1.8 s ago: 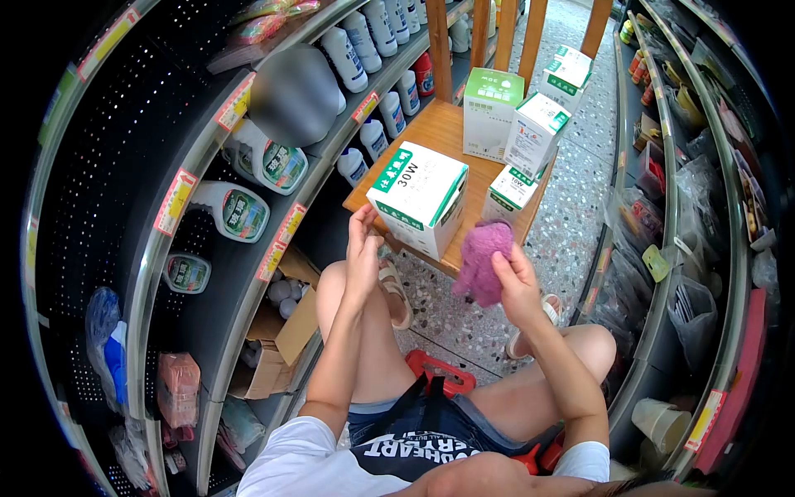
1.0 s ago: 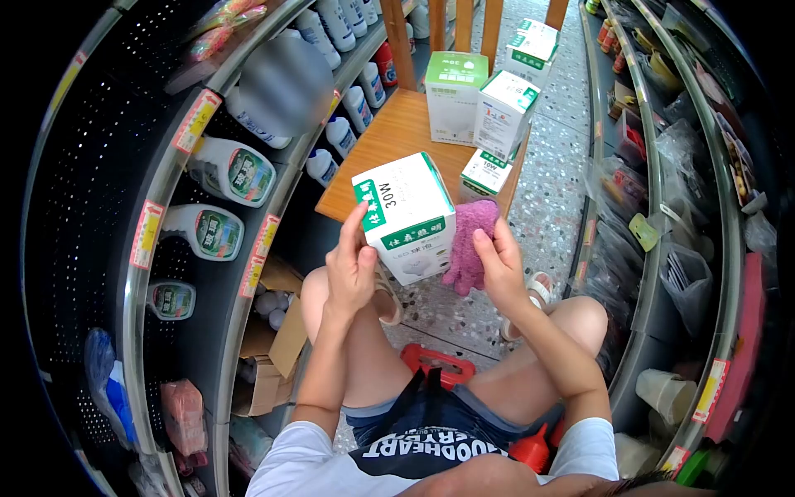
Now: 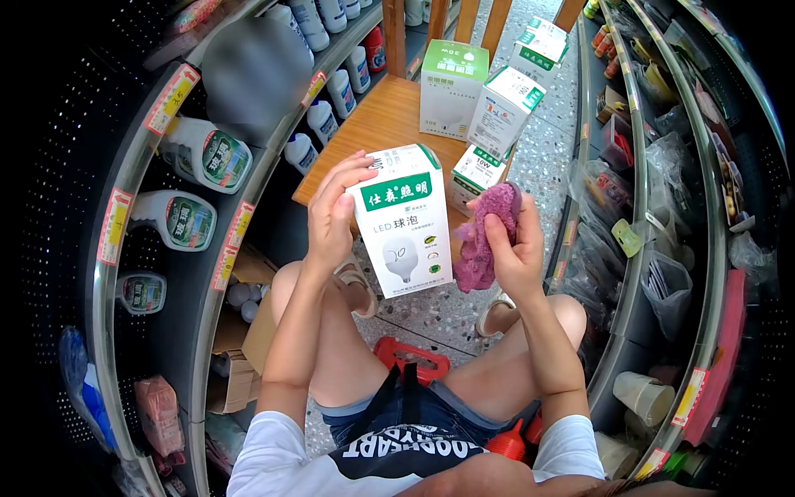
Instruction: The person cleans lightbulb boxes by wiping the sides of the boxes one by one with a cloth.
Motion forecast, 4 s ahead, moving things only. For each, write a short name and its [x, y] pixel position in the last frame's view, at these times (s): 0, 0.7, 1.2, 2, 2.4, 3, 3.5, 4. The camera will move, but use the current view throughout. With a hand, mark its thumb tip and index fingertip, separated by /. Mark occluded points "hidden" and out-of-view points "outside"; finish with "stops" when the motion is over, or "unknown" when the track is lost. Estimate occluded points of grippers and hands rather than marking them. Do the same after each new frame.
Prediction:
purple cleaning cloth: [486, 236] [457, 210] [453, 262] [450, 256] [447, 204] [446, 235] [450, 281] [448, 280]
left hand: [350, 192]/[373, 175] [359, 209]/[383, 191] [353, 197]/[377, 182] [353, 196]/[375, 183] [359, 199]/[380, 184] [359, 196]/[379, 181] [355, 190]/[373, 175] [356, 191]/[374, 176]
right hand: [480, 223]/[478, 201] [463, 231]/[447, 211] [470, 276]/[451, 266] [463, 271]/[446, 260] [456, 224]/[438, 204] [460, 254]/[442, 240] [464, 294]/[446, 287] [462, 293]/[443, 285]

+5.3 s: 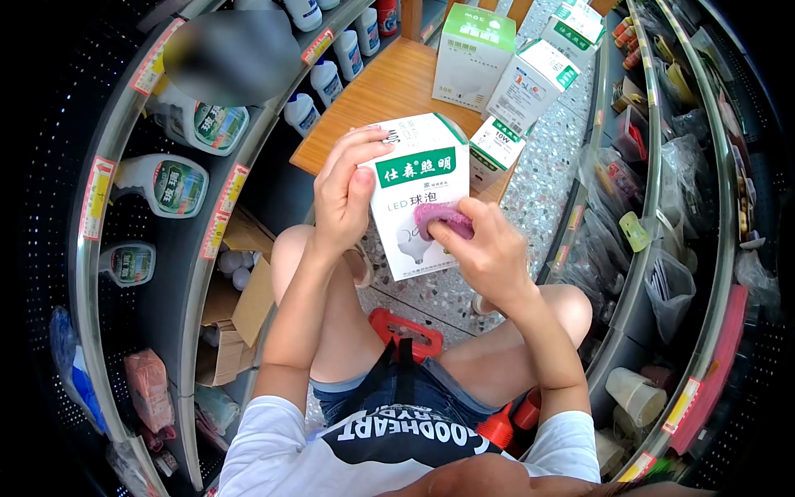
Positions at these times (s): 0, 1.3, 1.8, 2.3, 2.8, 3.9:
purple cleaning cloth: [441, 220] [447, 259] [443, 268] [426, 227] [412, 177] [428, 253]
right hand: [450, 241]/[430, 223] [460, 276]/[441, 263] [448, 290]/[427, 277] [437, 248]/[419, 231] [421, 202]/[401, 178] [431, 277]/[410, 266]

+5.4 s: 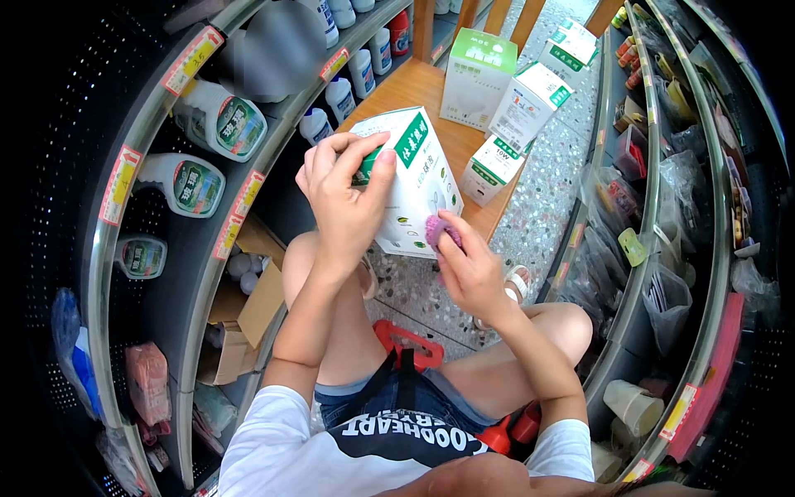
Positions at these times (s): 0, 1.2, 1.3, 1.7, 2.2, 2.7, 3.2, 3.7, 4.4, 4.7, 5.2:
large white and green 30W lightbulb box: [405, 184] [439, 189] stops
purple cleaning cloth: [441, 231] [497, 191] [492, 183] [480, 201] [463, 255] [465, 237] [486, 174] [469, 223] [462, 223] [466, 199] [468, 181]
left hand: [393, 157]/[383, 139] [436, 162]/[443, 159] [437, 166]/[443, 162] [439, 152]/[442, 151] [437, 146]/[441, 145] [437, 145]/[442, 145] [438, 144]/[441, 144] [438, 140]/[441, 141] [433, 135]/[440, 138] [436, 142]/[442, 145] [437, 149]/[442, 149]
right hand: [442, 253]/[434, 232] [499, 210]/[490, 187] [495, 206]/[485, 183] [485, 219]/[471, 202] [476, 269]/[460, 259] [476, 254]/[462, 241] [487, 196]/[477, 173] [476, 242]/[462, 222] [467, 241]/[454, 222] [472, 221]/[458, 199] [471, 204]/[457, 181]

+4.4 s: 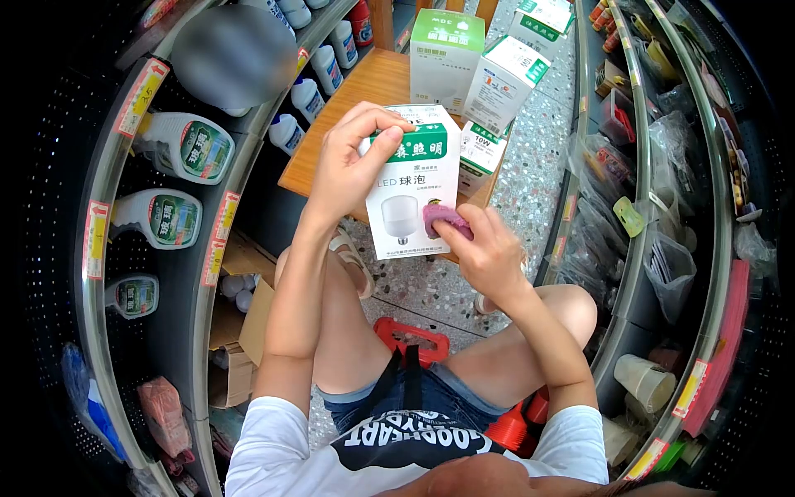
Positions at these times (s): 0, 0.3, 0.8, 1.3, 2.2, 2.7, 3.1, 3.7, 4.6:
purple cleaning cloth: [445, 220] [445, 195] [444, 177] [438, 249] [439, 235] [432, 154] [419, 194] [441, 249] [401, 177]
left hand: [398, 133]/[407, 135] [402, 141]/[410, 142] [404, 149]/[410, 147] [403, 138]/[410, 135] [402, 142]/[407, 138] [394, 140]/[407, 137] [358, 131]/[400, 130] [351, 130]/[394, 123] [353, 141]/[397, 136]
right hand: [453, 238]/[436, 220] [455, 218]/[437, 198] [450, 200]/[432, 179] [447, 265]/[429, 256] [450, 251]/[430, 237] [442, 176]/[419, 153] [434, 217]/[411, 200] [446, 268]/[425, 261] [418, 196]/[388, 178]

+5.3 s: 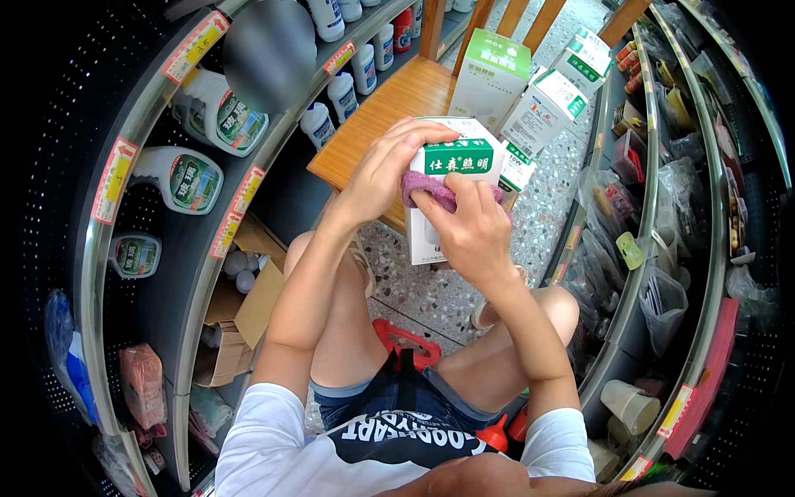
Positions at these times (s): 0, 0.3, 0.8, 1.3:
purple cleaning cloth: [435, 190] [438, 221] [449, 264] [464, 266]
left hand: [413, 137]/[451, 140] [416, 138]/[450, 137] [429, 143]/[454, 141] [425, 138]/[449, 138]
right hand: [439, 212]/[417, 192] [441, 241]/[421, 224] [442, 282]/[423, 269] [470, 283]/[456, 267]

